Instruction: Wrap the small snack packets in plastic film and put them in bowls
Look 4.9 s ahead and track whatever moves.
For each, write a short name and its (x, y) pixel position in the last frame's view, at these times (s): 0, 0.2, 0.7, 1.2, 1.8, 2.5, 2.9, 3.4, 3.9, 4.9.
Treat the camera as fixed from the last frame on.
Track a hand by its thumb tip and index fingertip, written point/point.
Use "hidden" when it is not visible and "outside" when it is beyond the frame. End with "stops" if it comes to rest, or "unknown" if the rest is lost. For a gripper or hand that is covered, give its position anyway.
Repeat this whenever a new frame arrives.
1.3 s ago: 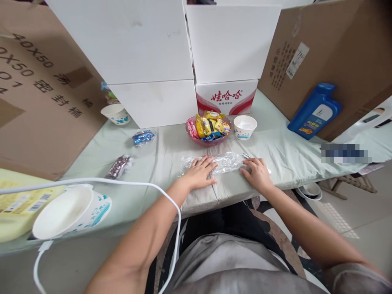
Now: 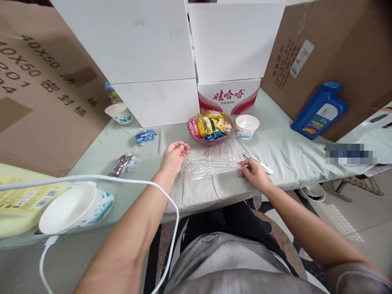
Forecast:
clear plastic film sheet: (212, 165) (224, 166) (209, 169) (211, 170) (213, 169) (211, 170) (212, 170) (212, 173) (211, 175) (211, 172)
left hand: (187, 147)/(187, 144) (217, 161)/(223, 161) (221, 168)/(230, 165) (222, 167)/(230, 165) (222, 167)/(231, 164) (221, 167)/(230, 164) (222, 167)/(230, 164) (193, 185)/(194, 180) (178, 185)/(182, 185) (222, 191)/(226, 179)
right hand: (242, 168)/(241, 166) (240, 168)/(239, 166) (237, 177)/(231, 169) (242, 179)/(237, 176) (248, 172)/(244, 172) (224, 186)/(221, 183) (231, 187)/(229, 179) (236, 183)/(233, 176) (249, 179)/(245, 180) (242, 183)/(244, 183)

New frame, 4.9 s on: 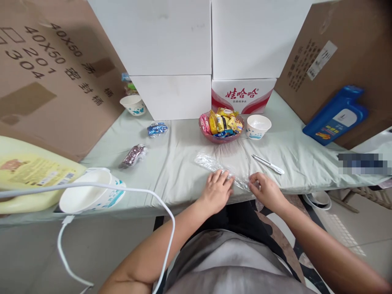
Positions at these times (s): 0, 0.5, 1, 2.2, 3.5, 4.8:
clear plastic film sheet: (219, 169) (221, 159) (215, 156) (214, 162) (260, 118) (258, 115)
clear plastic film wrapper: (157, 129) (157, 129) (157, 129) (157, 129) (157, 129) (169, 127)
blue snack packets: (157, 129) (157, 129) (157, 129) (157, 129) (157, 129) (168, 127)
left hand: (230, 189)/(234, 178) (228, 193)/(235, 175) (224, 181)/(228, 173) (216, 160)/(214, 157) (215, 155)/(215, 153) (171, 132)/(165, 126)
right hand: (250, 183)/(252, 183) (244, 157)/(236, 161) (222, 152)/(220, 148) (222, 174)/(217, 175) (263, 117)/(265, 115) (233, 135)/(229, 132)

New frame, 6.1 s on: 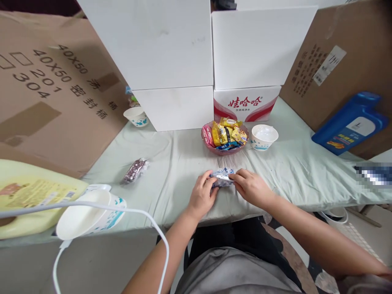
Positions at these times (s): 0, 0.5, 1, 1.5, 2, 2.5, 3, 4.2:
clear plastic film wrapper: (223, 177) (227, 181) (221, 183) (216, 182) (218, 183) (213, 188) (227, 196) (222, 190)
blue snack packets: (223, 177) (227, 181) (222, 183) (217, 183) (217, 183) (216, 188) (227, 195) (229, 188)
left hand: (215, 186)/(218, 180) (219, 187)/(221, 184) (214, 185)/(214, 180) (192, 174)/(196, 176) (198, 178)/(198, 174) (196, 179)/(196, 176) (219, 195)/(225, 192) (218, 207)/(225, 208)
right hand: (237, 181)/(231, 177) (235, 187)/(233, 175) (226, 188)/(224, 180) (241, 181)/(241, 182) (249, 181)/(247, 173) (229, 192)/(224, 193) (238, 211)/(229, 214) (243, 223)/(234, 222)

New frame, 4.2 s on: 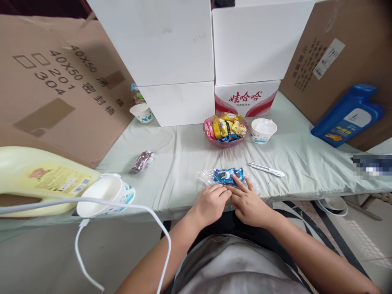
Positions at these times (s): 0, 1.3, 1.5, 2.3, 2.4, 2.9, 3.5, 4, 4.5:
clear plastic film wrapper: (222, 177) (231, 189) (223, 192) (236, 182) (236, 181) (236, 182) (225, 184) (222, 185) (223, 189)
blue snack packets: (228, 176) (231, 183) (222, 185) (238, 107) (226, 107) (227, 121) stops
left hand: (218, 193)/(224, 194) (218, 200)/(213, 167) (217, 185)/(211, 167) (215, 185)/(212, 171) (215, 185)/(212, 172) (216, 185)/(212, 171) (208, 199)/(205, 190) (194, 208)/(210, 201) (197, 179)/(194, 178)
right hand: (242, 208)/(233, 207) (248, 184)/(245, 175) (228, 192)/(222, 177) (241, 111)/(239, 105) (229, 112)/(229, 106) (224, 136)/(223, 131) (256, 207)/(244, 192) (251, 209)/(242, 204) (256, 184)/(255, 177)

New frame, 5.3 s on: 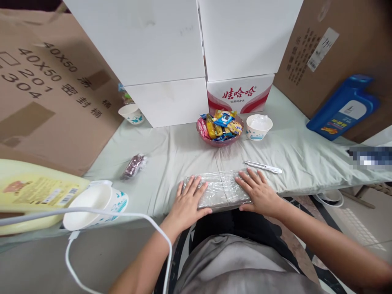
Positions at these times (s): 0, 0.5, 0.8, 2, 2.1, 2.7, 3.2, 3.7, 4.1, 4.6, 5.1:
clear plastic film wrapper: (220, 189) (221, 187) (218, 184) (219, 174) (216, 173) (222, 181) (221, 179) (237, 152) hidden hidden hidden
white paper bowl with teal print: (258, 127) (258, 127) (258, 127) (258, 127) (258, 127) (258, 127) (258, 127) (258, 127) (264, 127) (284, 113) (270, 91)
left hand: (209, 206)/(208, 183) (189, 193)/(191, 192) (187, 183)/(185, 176) (233, 203)/(233, 188) (232, 203)/(234, 188) (220, 194)/(222, 187) (217, 193)/(221, 180) (218, 192)/(219, 185) (219, 193)/(221, 186) unknown
right hand: (239, 206)/(235, 179) (255, 187)/(250, 187) (247, 179)/(247, 174) (218, 166)/(215, 161) (220, 166)/(218, 160) (233, 202)/(225, 198) (222, 173)/(221, 169) (246, 154)/(239, 150) (261, 135)/(262, 131) (288, 117)/(288, 110) (238, 140)/(237, 134)

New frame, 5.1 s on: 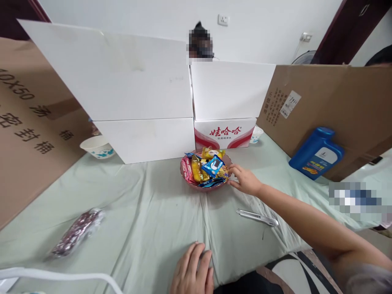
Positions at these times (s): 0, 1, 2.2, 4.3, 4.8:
pink bowl of snacks: (206, 171) (266, 143) stops
white paper bowl with teal print: (99, 147) (99, 147) (99, 146) (181, 174) (181, 173)
white bowl of colorful snacks: (93, 128) (93, 128) hidden hidden (126, 177)
left hand: (205, 265)/(210, 252) (206, 267)/(211, 254) (106, 158)/(102, 153) unknown
right hand: (229, 183)/(227, 175) (265, 154)/(272, 146) (162, 223)/(157, 226) (162, 217)/(159, 222) (180, 190)/(184, 175)

